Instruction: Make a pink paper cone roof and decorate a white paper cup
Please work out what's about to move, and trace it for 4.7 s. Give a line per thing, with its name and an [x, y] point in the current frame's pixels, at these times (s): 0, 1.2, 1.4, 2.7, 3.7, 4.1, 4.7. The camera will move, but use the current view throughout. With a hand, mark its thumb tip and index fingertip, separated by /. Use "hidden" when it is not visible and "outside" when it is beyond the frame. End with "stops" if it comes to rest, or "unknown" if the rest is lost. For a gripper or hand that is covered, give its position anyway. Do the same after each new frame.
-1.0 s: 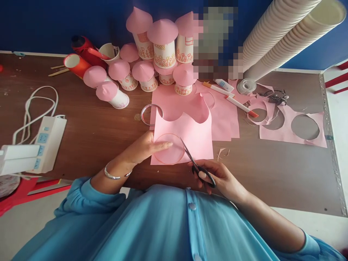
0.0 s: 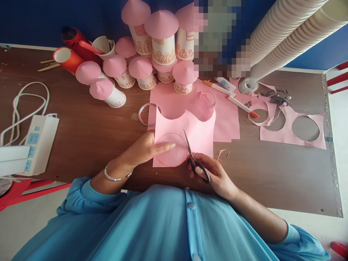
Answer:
left hand: [179, 145]/[181, 135] [179, 144]/[181, 137] [179, 145]/[181, 137] [178, 144]/[181, 134] [176, 141]/[175, 142] [174, 141]/[170, 145] [173, 142]/[165, 146]

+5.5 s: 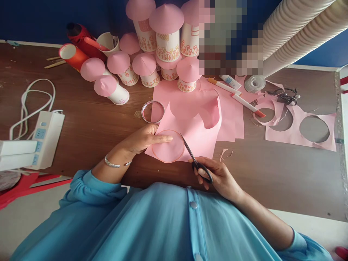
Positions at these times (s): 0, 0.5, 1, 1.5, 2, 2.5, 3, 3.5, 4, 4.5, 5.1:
black-handled scissors: [195, 161] [195, 161] [197, 159] [199, 152] stops
pink paper sheet with curved cutouts: [192, 131] [193, 131] [195, 130] [198, 130] stops
pink paper circle: [167, 146] [166, 146] [169, 144] [172, 144] stops
left hand: [175, 139]/[164, 144] [175, 140]/[160, 145] [178, 140]/[158, 138] [187, 142]/[159, 132] [185, 139]/[159, 128] [186, 139]/[160, 131] [185, 139]/[160, 130] [186, 140]/[160, 130] [186, 140]/[160, 130] [187, 140]/[162, 133] [184, 143]/[161, 135]
right hand: [196, 168]/[186, 163] [196, 169]/[186, 164] [198, 167]/[188, 162] [199, 160]/[191, 154] [200, 157]/[193, 154] [200, 157]/[191, 152] [199, 157]/[192, 154] [199, 158]/[195, 158] stops

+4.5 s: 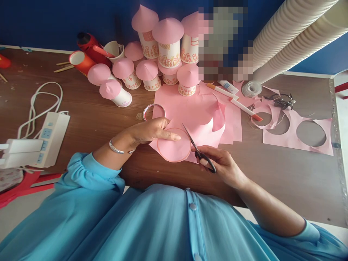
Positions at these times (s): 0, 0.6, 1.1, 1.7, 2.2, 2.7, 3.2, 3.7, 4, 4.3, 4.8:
pink paper circle: [174, 144] [173, 144] [171, 142] [171, 141] [171, 141] [169, 141] [168, 141] [167, 141] [165, 139] [166, 139] [168, 141]
left hand: [186, 142]/[162, 134] [183, 144]/[161, 137] [172, 138]/[165, 141] [169, 134]/[166, 138] [169, 135]/[169, 135] [169, 134]/[170, 134] [168, 134]/[169, 132] [167, 132]/[169, 130] [166, 129]/[167, 128] [167, 126]/[168, 127] [174, 128]/[166, 135]

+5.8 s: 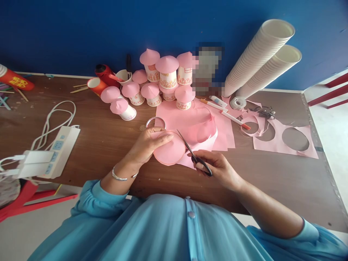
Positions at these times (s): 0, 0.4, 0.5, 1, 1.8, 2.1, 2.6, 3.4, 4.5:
black-handled scissors: [193, 155] [193, 155] [193, 155] [195, 155] [196, 154] [197, 154] [198, 154] [197, 153] [210, 147]
pink paper sheet with curved cutouts: [196, 140] [196, 140] [196, 140] [197, 140] [196, 139] [196, 139] [196, 139] [190, 148] [190, 148]
pink paper circle: [169, 148] [169, 148] [169, 148] [170, 148] [169, 145] [169, 144] [169, 144] [170, 145] [165, 129]
right hand: [194, 162]/[190, 162] [194, 162]/[190, 162] [194, 162]/[189, 162] [195, 162]/[192, 163] [198, 160]/[196, 165] [199, 160]/[197, 165] [200, 160]/[196, 162] [197, 161]/[195, 161] [218, 149]/[209, 145]

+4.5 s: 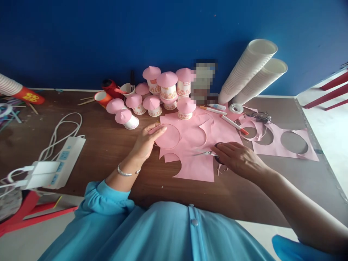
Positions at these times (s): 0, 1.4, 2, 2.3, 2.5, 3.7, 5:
black-handled scissors: [211, 153] [211, 128] [202, 134] [215, 137] [208, 144] stops
pink paper circle: [167, 136] [184, 131] [188, 141] [185, 129] [186, 127] [191, 131] [193, 130]
left hand: [169, 128]/[166, 128] [183, 125]/[179, 124] [194, 143]/[191, 136] [193, 124]/[191, 122] [193, 121]/[191, 121] [196, 127]/[194, 124] [198, 127]/[197, 131]
right hand: [219, 155]/[210, 150] [203, 136]/[202, 128] [197, 142]/[198, 134] [208, 146]/[206, 138] [205, 154]/[201, 146] [201, 151]/[199, 148] [202, 149]/[198, 149]

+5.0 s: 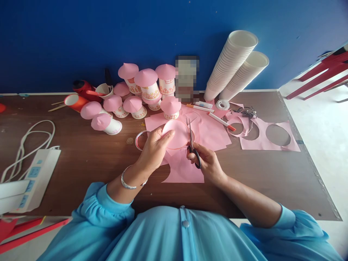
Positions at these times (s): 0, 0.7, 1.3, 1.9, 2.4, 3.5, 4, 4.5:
black-handled scissors: [192, 146] [192, 145] [192, 145] [192, 146] [192, 147] [192, 149] [192, 150] [201, 141]
pink paper circle: [176, 134] [176, 134] [175, 133] [174, 134] [173, 134] [169, 134] [168, 134] [174, 129]
left hand: [181, 131]/[180, 134] [179, 130]/[182, 133] [178, 129]/[184, 131] [176, 130]/[178, 135] [175, 129]/[177, 134] [173, 129]/[179, 128] [171, 129]/[176, 127] [173, 127]/[172, 137]
right hand: [188, 153]/[185, 152] [187, 153]/[187, 153] [188, 153]/[186, 151] [188, 155]/[184, 148] [189, 155]/[184, 150] [189, 157]/[182, 152] [189, 158]/[183, 154] [191, 153]/[191, 142]

